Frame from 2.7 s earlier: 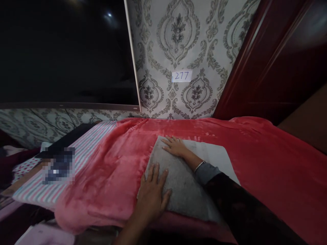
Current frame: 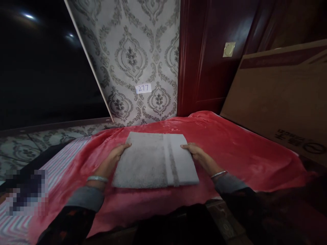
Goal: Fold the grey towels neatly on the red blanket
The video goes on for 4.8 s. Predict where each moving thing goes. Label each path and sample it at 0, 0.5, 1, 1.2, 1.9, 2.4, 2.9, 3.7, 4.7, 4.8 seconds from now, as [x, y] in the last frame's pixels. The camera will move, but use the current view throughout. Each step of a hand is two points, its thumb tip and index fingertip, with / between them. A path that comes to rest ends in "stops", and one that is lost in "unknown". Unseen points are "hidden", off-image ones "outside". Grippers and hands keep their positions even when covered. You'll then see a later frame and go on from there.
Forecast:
folded grey towel: [156, 157] [160, 132] [163, 156] [163, 156] [165, 163] stops
left hand: [132, 145]/[130, 146] [127, 134]/[125, 131] [132, 154]/[133, 159] [137, 154]/[135, 156] [150, 153]/[146, 143] [156, 162]/[154, 151] [160, 188]/[158, 171] [140, 181]/[143, 175] [153, 168]/[151, 155] [153, 168]/[151, 155]
right hand: [179, 144]/[179, 146] [188, 129]/[187, 127] [191, 147]/[188, 151] [187, 149]/[186, 148] [177, 144]/[177, 135] [173, 151]/[174, 142] [173, 154]/[173, 145] [160, 177]/[154, 170] [177, 159]/[176, 151] [178, 159]/[176, 152]

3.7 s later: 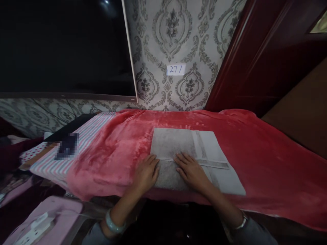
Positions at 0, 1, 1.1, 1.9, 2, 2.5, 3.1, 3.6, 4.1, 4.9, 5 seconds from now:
left hand: [158, 166]/[160, 160] [171, 156]/[170, 143] [171, 156]/[170, 143] [171, 156]/[173, 146] [170, 156]/[173, 146] [170, 156]/[173, 146] [169, 155]/[171, 146] [152, 151]/[152, 147] [150, 151]/[153, 148] [158, 158]/[162, 153] [159, 159]/[163, 155]
right hand: [178, 168]/[172, 159] [199, 155]/[198, 146] [199, 155]/[198, 147] [207, 152]/[202, 152] [207, 152]/[203, 153] [205, 154]/[202, 153] [201, 162]/[190, 153] [201, 160]/[194, 157] [201, 161]/[196, 162] stops

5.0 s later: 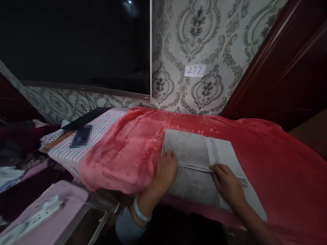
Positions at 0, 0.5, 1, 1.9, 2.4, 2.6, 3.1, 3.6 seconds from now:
left hand: [169, 161]/[173, 157] [167, 158]/[169, 152] [164, 152]/[164, 151] [164, 154]/[161, 157] [165, 153]/[162, 157] [164, 153]/[162, 157] [167, 148]/[161, 157] [164, 143]/[163, 141]
right hand: [213, 171]/[209, 168] [213, 171]/[208, 168] [214, 172]/[208, 168] [216, 171]/[208, 167] [221, 173]/[209, 160] [223, 174]/[210, 161] [224, 173]/[211, 163] [221, 162]/[215, 157]

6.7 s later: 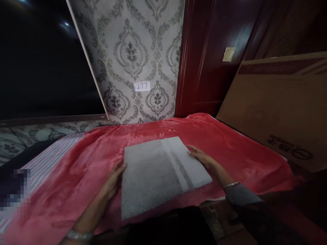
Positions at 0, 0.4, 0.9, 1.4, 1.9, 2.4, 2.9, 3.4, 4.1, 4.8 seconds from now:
folded grey towel: [158, 171] [161, 159] [163, 163] stops
right hand: [188, 152]/[184, 147] [187, 139]/[183, 130] [172, 150]/[172, 141] [163, 160]/[163, 150] [166, 169]/[166, 156] [176, 181]/[173, 167] [162, 200]/[148, 182] [155, 188]/[148, 176] [159, 204]/[143, 184] [185, 188]/[184, 176]

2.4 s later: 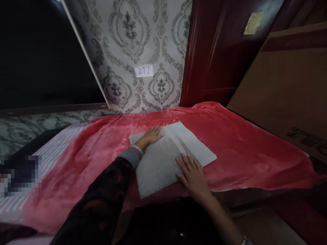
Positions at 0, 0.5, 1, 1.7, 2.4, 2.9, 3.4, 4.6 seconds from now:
folded grey towel: [167, 154] [167, 154] [165, 154] [164, 155] [164, 155] [163, 155] [165, 153] [173, 148]
left hand: [162, 135]/[161, 128] [132, 137]/[134, 134] [131, 139]/[133, 136] [130, 139]/[131, 136] [134, 150]/[129, 145] [134, 144]/[134, 147] unknown
right hand: [178, 172]/[176, 159] [163, 191]/[149, 173] [156, 180]/[149, 167] [160, 194]/[144, 174] [187, 181]/[187, 169] [208, 161]/[215, 154] [197, 140]/[199, 136] [196, 164]/[197, 156]

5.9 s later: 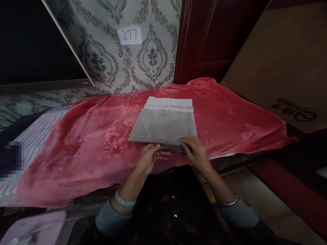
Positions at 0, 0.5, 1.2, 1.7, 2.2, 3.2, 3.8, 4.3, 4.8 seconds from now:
left hand: [162, 145]/[160, 147] [179, 145]/[177, 150] [187, 146]/[188, 153] [187, 144]/[187, 153] [188, 145]/[190, 152] [189, 145]/[191, 157] [174, 137]/[176, 140] [158, 134]/[154, 124] [157, 134]/[154, 124]
right hand: [183, 144]/[177, 141] [185, 140]/[180, 139] [180, 117]/[177, 112] [177, 104]/[177, 101] [180, 102]/[181, 103] [176, 106]/[176, 100] [165, 139]/[160, 129] [164, 140]/[162, 126] [164, 139]/[165, 126]

